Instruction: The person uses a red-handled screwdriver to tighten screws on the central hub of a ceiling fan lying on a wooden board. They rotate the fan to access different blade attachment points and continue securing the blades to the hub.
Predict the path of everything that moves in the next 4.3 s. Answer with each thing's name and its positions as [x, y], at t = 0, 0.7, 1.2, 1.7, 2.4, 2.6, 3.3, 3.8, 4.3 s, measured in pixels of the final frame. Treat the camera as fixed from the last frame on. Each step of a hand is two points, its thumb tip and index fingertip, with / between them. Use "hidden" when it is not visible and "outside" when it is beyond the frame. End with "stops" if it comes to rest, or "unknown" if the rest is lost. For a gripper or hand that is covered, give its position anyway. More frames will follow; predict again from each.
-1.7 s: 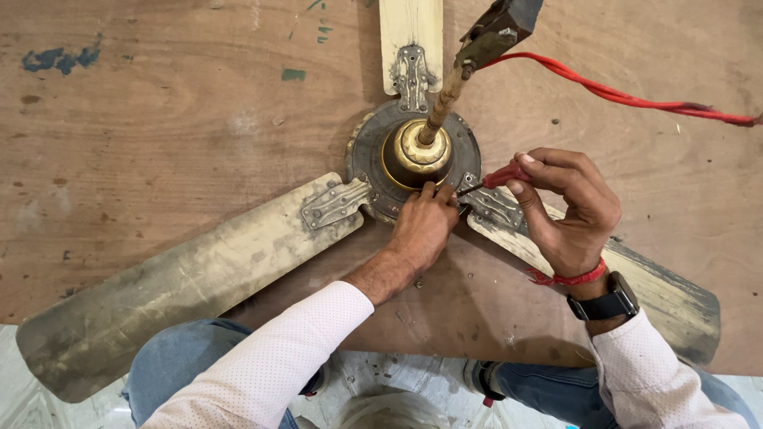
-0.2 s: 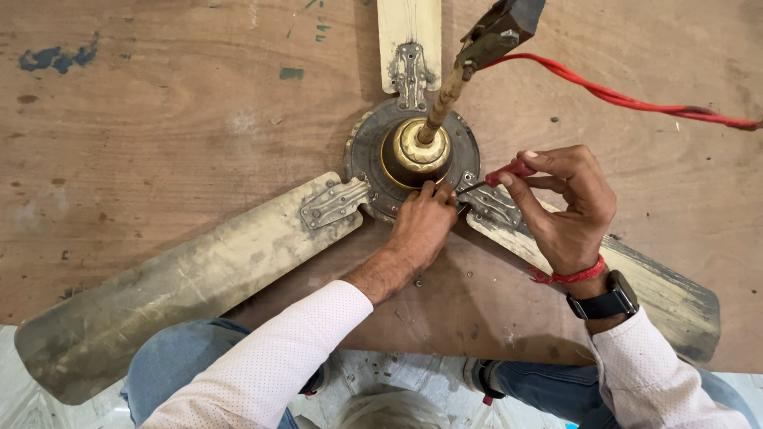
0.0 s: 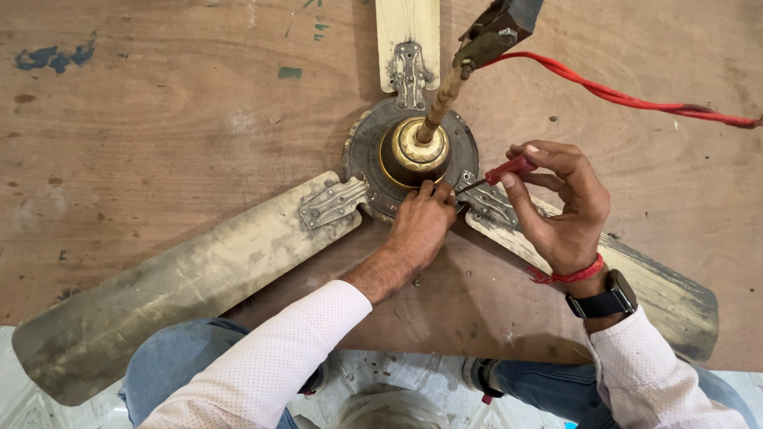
right hand: [507, 177]/[527, 154] [505, 178]/[525, 155] [506, 176]/[524, 159] [507, 177]/[528, 151] [497, 185]/[516, 163] [504, 182]/[518, 159] [501, 181]/[517, 160] [494, 185]/[526, 166] [490, 188]/[532, 178]

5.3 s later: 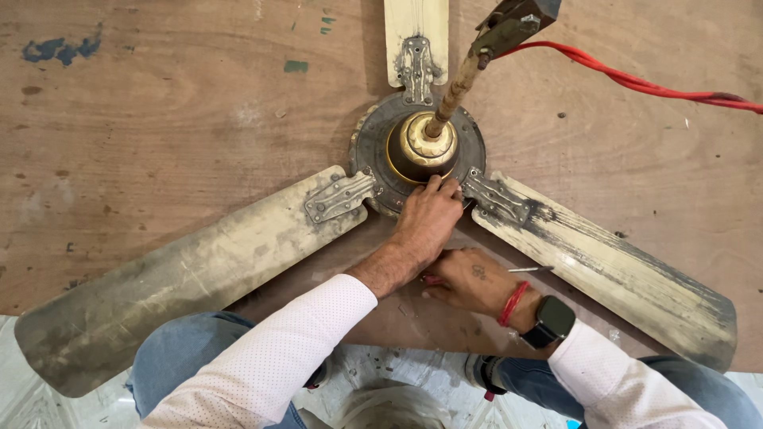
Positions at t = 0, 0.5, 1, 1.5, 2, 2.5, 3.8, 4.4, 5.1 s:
red-handled screwdriver: [459, 276] [479, 258] [505, 223] [534, 203] [516, 209] [503, 207] stops
left hand: [435, 223]/[451, 197] [439, 222]/[449, 201] [432, 221]/[451, 191] [437, 214]/[455, 188] [431, 221]/[452, 186] [432, 224]/[454, 185] stops
right hand: [428, 292]/[425, 280] [449, 266]/[450, 256] [486, 227]/[491, 216] [512, 200]/[515, 191] [480, 234]/[499, 190] [476, 234]/[490, 184] stops

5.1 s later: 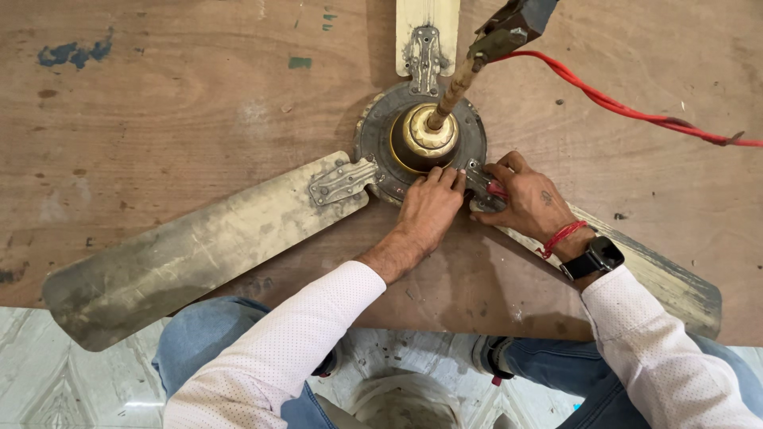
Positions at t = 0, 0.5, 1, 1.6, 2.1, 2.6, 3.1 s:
red-handled screwdriver: [497, 191] [498, 190] [504, 179] [504, 173] [501, 174] stops
right hand: [477, 218]/[485, 167] [477, 219]/[484, 166] [489, 177]/[479, 160] [482, 172]/[481, 157] stops

